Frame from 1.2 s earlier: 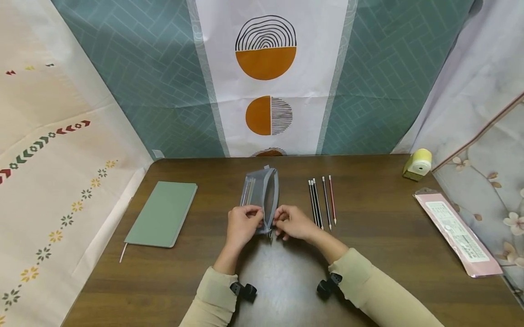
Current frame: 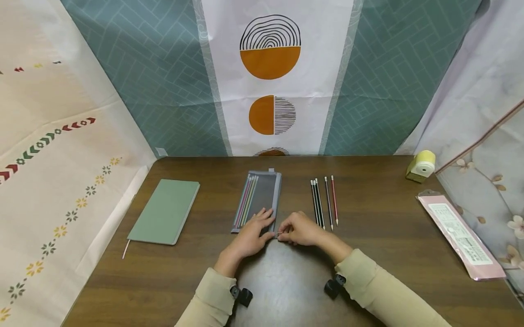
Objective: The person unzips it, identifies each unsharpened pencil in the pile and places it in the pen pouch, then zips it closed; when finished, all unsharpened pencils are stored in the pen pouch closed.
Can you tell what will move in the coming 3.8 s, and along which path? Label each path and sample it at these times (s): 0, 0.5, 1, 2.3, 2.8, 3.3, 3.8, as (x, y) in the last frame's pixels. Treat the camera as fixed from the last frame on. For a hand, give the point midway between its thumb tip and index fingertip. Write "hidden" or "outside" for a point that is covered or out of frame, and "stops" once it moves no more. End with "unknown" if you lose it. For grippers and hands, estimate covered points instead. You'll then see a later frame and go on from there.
left hand: (272, 225) (271, 226) (271, 225) (270, 230) (268, 232) (255, 231) (233, 216)
right hand: (276, 240) (275, 233) (276, 211) (285, 178) (283, 181) (285, 186) (287, 187)

